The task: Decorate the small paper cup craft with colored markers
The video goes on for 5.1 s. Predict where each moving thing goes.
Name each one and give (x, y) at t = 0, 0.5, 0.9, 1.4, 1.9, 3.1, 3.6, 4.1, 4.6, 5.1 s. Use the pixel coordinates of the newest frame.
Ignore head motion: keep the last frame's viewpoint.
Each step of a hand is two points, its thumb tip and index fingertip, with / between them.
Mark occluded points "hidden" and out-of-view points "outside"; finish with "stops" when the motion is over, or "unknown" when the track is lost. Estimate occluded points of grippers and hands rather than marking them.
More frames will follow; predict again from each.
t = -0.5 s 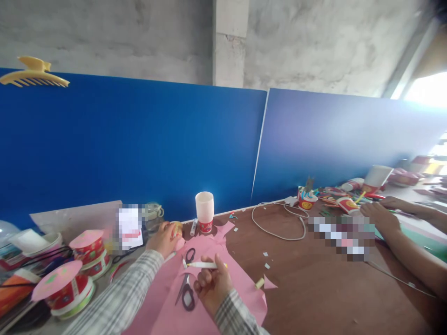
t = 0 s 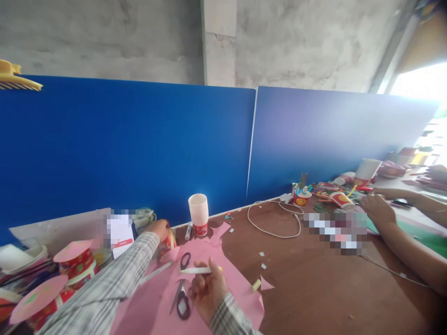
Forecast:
white marker with yellow end: (200, 271) (206, 261) (191, 276) (181, 280) hidden (164, 312) stops
yellow marker cap: hidden (121, 294) (128, 327) outside outside (136, 318) (137, 322) stops
red paper cup craft with pink cone roof: (167, 242) (148, 263) (146, 280) (151, 292) (150, 288) (145, 273) (146, 275) stops
left hand: (172, 216)/(170, 212) (131, 273)/(124, 288) (131, 305)/(123, 319) (128, 306)/(144, 309) (138, 305)/(146, 310) (135, 293)/(141, 306) (136, 295)/(147, 300) (136, 296)/(145, 305) stops
right hand: (215, 254)/(199, 264) (214, 254)/(203, 253) (182, 277)/(185, 259) (171, 280)/(174, 262) unknown

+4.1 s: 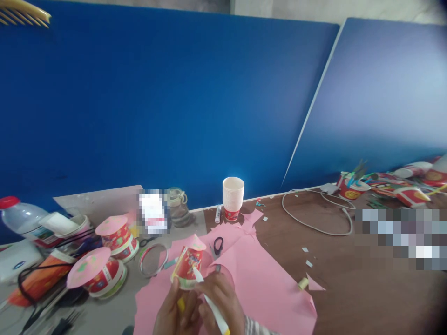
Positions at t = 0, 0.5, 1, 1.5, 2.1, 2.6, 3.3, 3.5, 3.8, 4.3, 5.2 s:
white marker with yellow end: (210, 302) (211, 300) (211, 300) (211, 304) (211, 304) (210, 304) (212, 308) (211, 311) (212, 313) (213, 315) (214, 316)
left hand: (176, 277)/(186, 288) (177, 278)/(187, 286) (177, 278)/(186, 289) (176, 277)/(185, 287) (175, 277)/(186, 286) (175, 278)/(188, 287) (174, 277)/(185, 287) (173, 276)/(186, 287) (172, 277)/(183, 293) (171, 277)/(182, 299) (171, 279)/(181, 300)
right hand: (200, 303)/(194, 289) (200, 302)/(194, 286) (199, 305)/(194, 289) (199, 305)/(193, 291) (199, 304)/(194, 293) (198, 307)/(194, 294) (200, 308)/(195, 297) (200, 312)/(193, 299) (199, 313)/(194, 301) (201, 315)/(193, 304) (207, 317)/(196, 304)

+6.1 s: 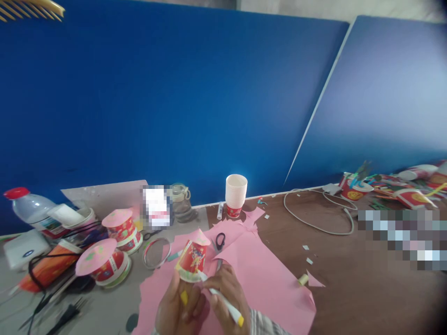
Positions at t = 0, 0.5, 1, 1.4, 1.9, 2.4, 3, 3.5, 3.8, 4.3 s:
left hand: (178, 271)/(192, 279) (178, 271)/(189, 288) (177, 271)/(191, 282) (179, 271)/(189, 289) (178, 271)/(192, 282) (178, 271)/(190, 279) (180, 273)/(194, 290) (181, 272)/(197, 284) (181, 273)/(191, 297) (180, 273)/(185, 304)
right hand: (213, 297)/(202, 291) (214, 304)/(200, 296) (216, 302)/(202, 297) (216, 301)/(200, 296) (216, 297)/(202, 292) (216, 294)/(206, 289) (215, 308)/(200, 296) stops

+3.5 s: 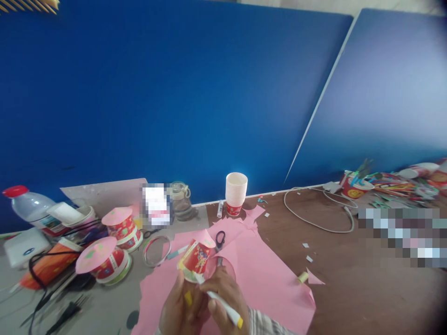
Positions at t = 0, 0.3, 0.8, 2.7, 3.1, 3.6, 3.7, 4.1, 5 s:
white marker with yellow end: (218, 300) (218, 300) (218, 303) (233, 263) (221, 293) (218, 300) (219, 295) (218, 301) (218, 301)
left hand: (181, 270)/(197, 282) (181, 271)/(191, 294) (180, 271)/(185, 301) (183, 273)/(200, 278) (180, 271)/(191, 285) (178, 271)/(190, 289) (178, 271)/(193, 285) (179, 270)/(187, 298) (181, 270)/(193, 289)
right hand: (214, 303)/(200, 292) (214, 304)/(200, 295) (214, 304)/(199, 296) (221, 265)/(226, 246) (218, 300)/(202, 285) (211, 298)/(202, 289) (211, 298)/(200, 289) (211, 301)/(201, 291) (214, 303)/(201, 294)

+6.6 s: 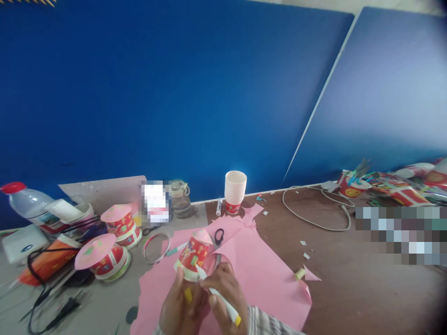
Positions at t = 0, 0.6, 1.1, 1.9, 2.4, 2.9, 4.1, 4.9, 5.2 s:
white marker with yellow end: (218, 295) (217, 299) (216, 301) (217, 300) (217, 301) (215, 302) (215, 303) (229, 256) (232, 262)
red paper cup craft with pink cone roof: (195, 255) (194, 255) (194, 254) (194, 255) (194, 255) (194, 255) (195, 256) (203, 263) (210, 267)
left hand: (178, 268)/(195, 280) (178, 267)/(187, 300) (177, 269)/(188, 300) (177, 268)/(189, 303) (179, 268)/(189, 299) (178, 267)/(190, 292) (180, 269)/(192, 295) (180, 268)/(206, 271) unknown
right hand: (215, 298)/(201, 289) (216, 303)/(196, 295) (213, 304)/(193, 299) (213, 303)/(194, 297) (212, 302)/(192, 298) (214, 305)/(190, 301) (213, 308)/(191, 294) (220, 262)/(225, 239) (219, 264)/(222, 242)

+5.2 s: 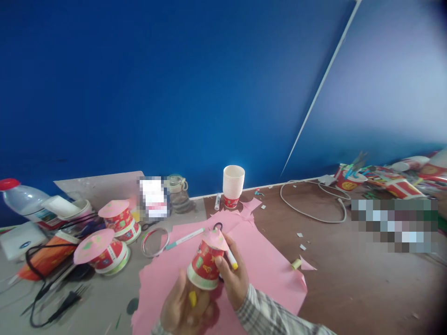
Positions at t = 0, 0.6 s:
white marker with yellow end: (230, 254) (218, 282)
red paper cup craft with pink cone roof: (208, 260) (194, 249)
right hand: (217, 256)/(220, 235) (209, 283)/(205, 269)

